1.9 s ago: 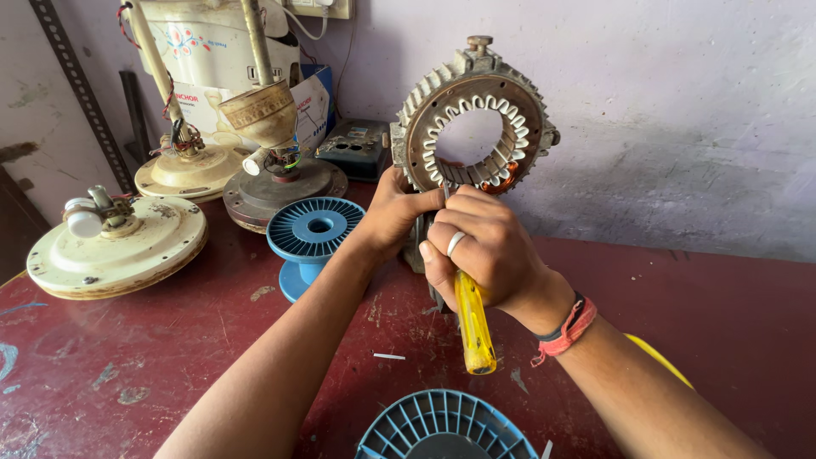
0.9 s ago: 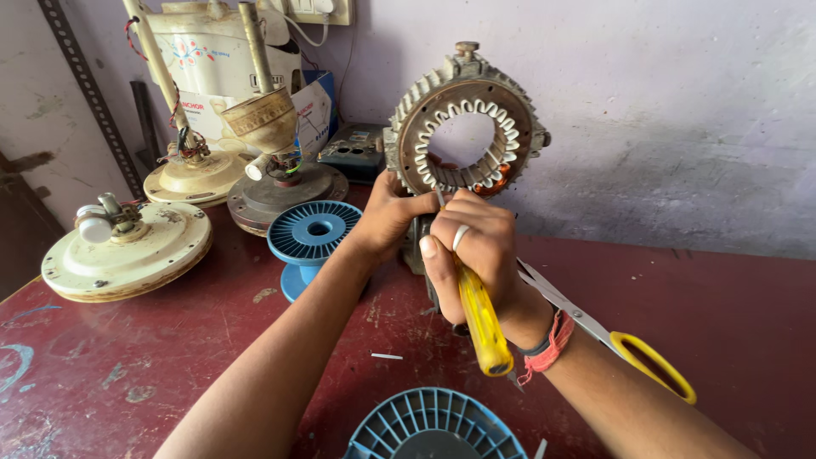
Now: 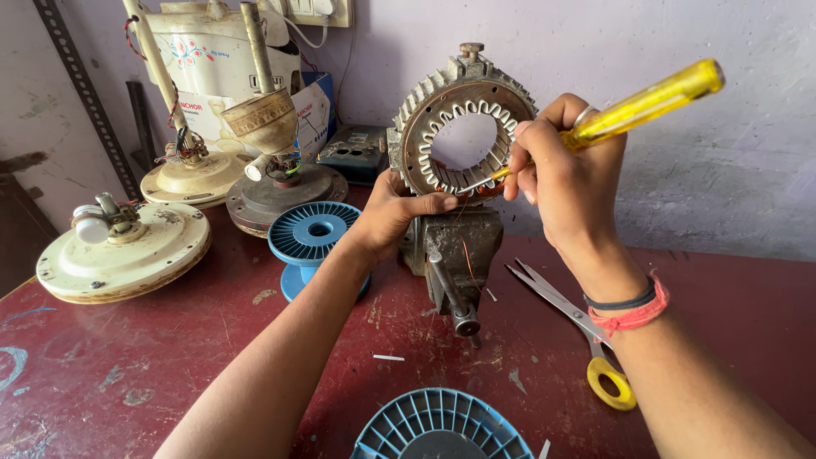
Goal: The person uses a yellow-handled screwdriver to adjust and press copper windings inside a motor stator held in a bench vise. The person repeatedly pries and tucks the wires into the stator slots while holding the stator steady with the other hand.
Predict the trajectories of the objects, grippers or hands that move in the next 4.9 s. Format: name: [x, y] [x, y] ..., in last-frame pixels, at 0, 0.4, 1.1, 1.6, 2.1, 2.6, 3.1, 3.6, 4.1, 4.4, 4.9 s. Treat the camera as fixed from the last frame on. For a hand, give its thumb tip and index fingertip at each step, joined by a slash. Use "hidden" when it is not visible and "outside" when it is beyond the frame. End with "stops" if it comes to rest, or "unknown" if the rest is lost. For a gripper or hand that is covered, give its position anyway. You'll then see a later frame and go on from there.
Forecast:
yellow-handled screwdriver: [597, 129] [594, 119] [542, 276] [585, 150] [578, 131] [506, 272] [600, 130] [555, 93] [550, 95] [544, 95] [576, 214]
right hand: [525, 123]/[539, 149] [541, 91]/[544, 131] [492, 216]/[502, 244] [518, 122]/[523, 158] [519, 109]/[521, 152] [453, 221]/[478, 243] [520, 141]/[521, 108] [500, 127]/[503, 118] [494, 119]/[518, 99] [477, 124]/[515, 101] [513, 187]/[538, 185]

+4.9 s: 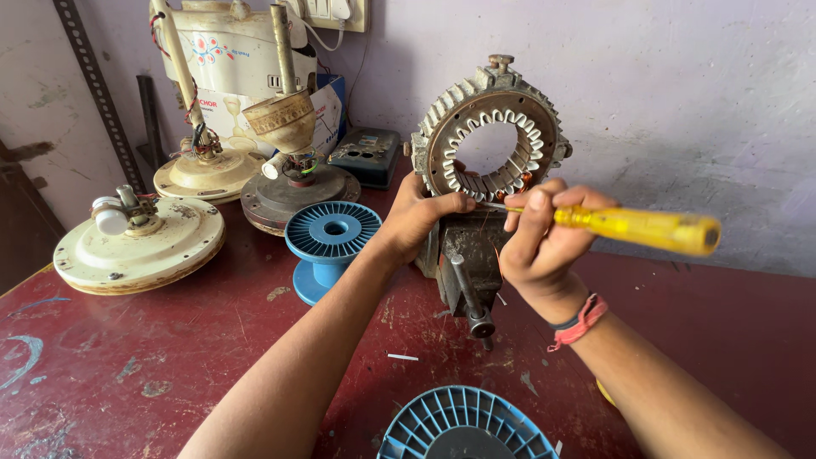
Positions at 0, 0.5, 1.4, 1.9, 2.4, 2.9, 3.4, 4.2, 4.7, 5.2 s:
yellow-handled screwdriver: [593, 221] [609, 219] [571, 124] [557, 262] [536, 287] [523, 273] [527, 286] [614, 183] [610, 172] [607, 145]
right hand: [532, 193]/[557, 193] [549, 202]/[572, 193] [520, 149]/[528, 142] [515, 237]/[529, 227] [502, 216]/[499, 223] [494, 204]/[501, 217] [504, 217]/[511, 228] [533, 156]/[530, 191] [519, 191]/[518, 181] [515, 177]/[516, 175]

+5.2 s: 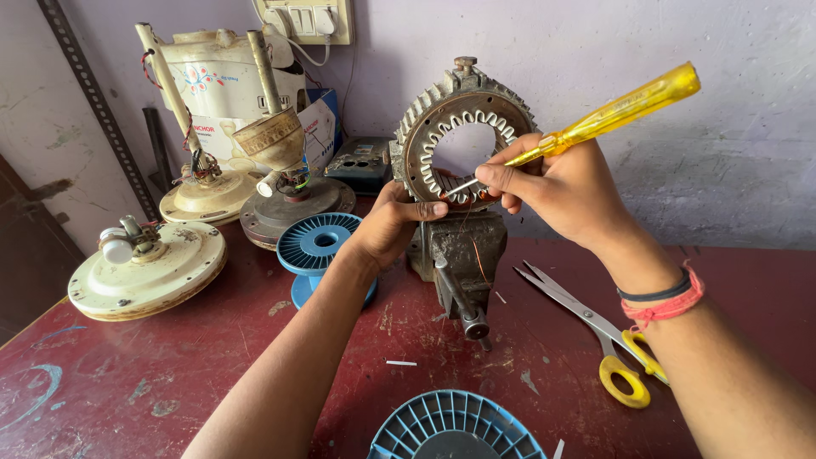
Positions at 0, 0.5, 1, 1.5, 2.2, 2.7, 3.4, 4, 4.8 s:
yellow-handled screwdriver: [574, 134] [577, 153] [567, 158] [515, 257] [582, 153] [563, 119] [547, 119] [531, 133] [554, 123]
left hand: [444, 209]/[449, 182] [442, 211]/[447, 183] [434, 195]/[448, 184] [442, 194]/[445, 187] [450, 204]/[450, 183] stops
right hand: [486, 174]/[489, 172] [487, 182]/[487, 180] [477, 188]/[473, 188] [458, 219]/[458, 216] [485, 177]/[474, 169] [481, 170]/[493, 167] [471, 170]/[486, 169] [458, 179]/[469, 178] [484, 165]/[493, 166]

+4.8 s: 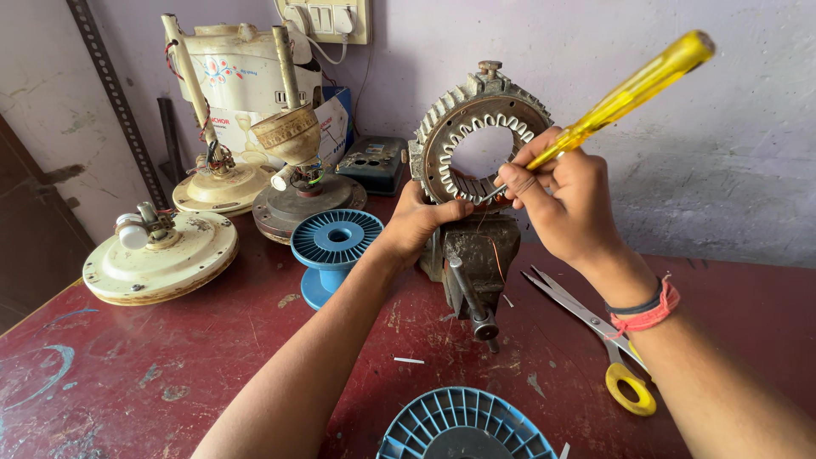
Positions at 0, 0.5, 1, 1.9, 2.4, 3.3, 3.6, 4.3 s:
yellow-handled screwdriver: [584, 129] [561, 138] [582, 223] [555, 282] [679, 184] [544, 193] [544, 194] [536, 194]
right hand: [510, 167]/[519, 169] [494, 180]/[506, 181] [499, 206]/[515, 206] [495, 230]/[512, 229] [588, 170]/[593, 174] [492, 208]/[497, 190] [486, 208]/[490, 185] [486, 209]/[484, 195]

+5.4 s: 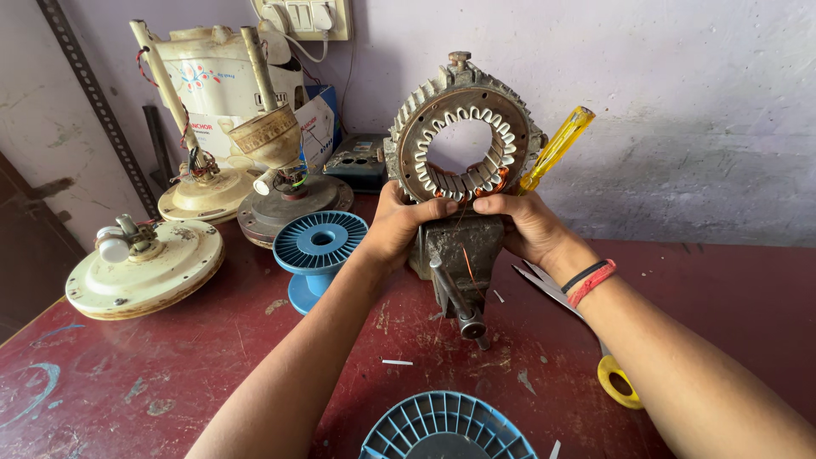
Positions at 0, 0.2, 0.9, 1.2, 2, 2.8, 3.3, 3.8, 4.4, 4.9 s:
yellow-handled screwdriver: [532, 180] [529, 181] [535, 176] [542, 174] [634, 112] [567, 174] [567, 167] [535, 213] [602, 93] [530, 109]
left hand: [449, 203]/[428, 178] [451, 206]/[444, 180] [450, 204]/[436, 178] [447, 202]/[425, 176] [448, 203]/[432, 178] [451, 210]/[451, 191] [450, 210]/[448, 188] [440, 200]/[447, 183] [442, 196]/[441, 179] [448, 204]/[447, 185]
right hand: [483, 202]/[465, 188] [486, 209]/[471, 190] [495, 191]/[510, 201] [513, 187]/[540, 197] [572, 95]/[525, 154] [484, 195]/[475, 190] [487, 192]/[476, 185] [474, 216]/[464, 203] [512, 152]/[502, 142] [477, 167]/[479, 160]

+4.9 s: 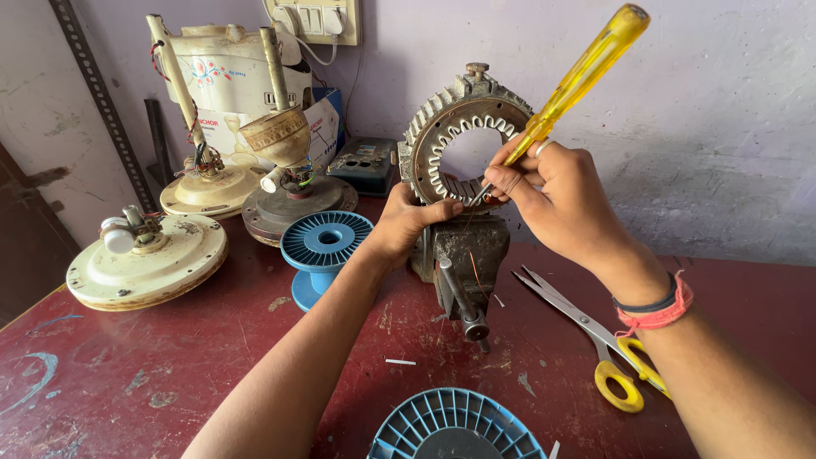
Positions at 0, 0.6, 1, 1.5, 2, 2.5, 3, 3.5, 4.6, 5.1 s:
yellow-handled screwdriver: [547, 119] [532, 125] [507, 136] [545, 255] [551, 156] [556, 183] [679, 158] [470, 258] [432, 453] [496, 238]
thin copper wire strand: [474, 264] [474, 264] [474, 264] [474, 264] [474, 264] [474, 264] [474, 264] [473, 225] [468, 271] [495, 340]
left hand: [459, 207]/[457, 188] [457, 207]/[458, 190] [455, 205]/[457, 188] [452, 204]/[451, 185] [453, 201]/[441, 180] [453, 206]/[454, 186] [454, 204]/[453, 180] [449, 202]/[431, 180] [452, 203]/[434, 180] [455, 204]/[452, 188]
right hand: [493, 171]/[493, 165] [478, 172]/[489, 168] [464, 181]/[473, 177] [478, 222]/[491, 221] [484, 186]/[488, 188] [486, 191]/[490, 192] [576, 164]/[568, 170] [472, 230]/[468, 229] [474, 445]/[444, 444] [511, 238]/[478, 207]

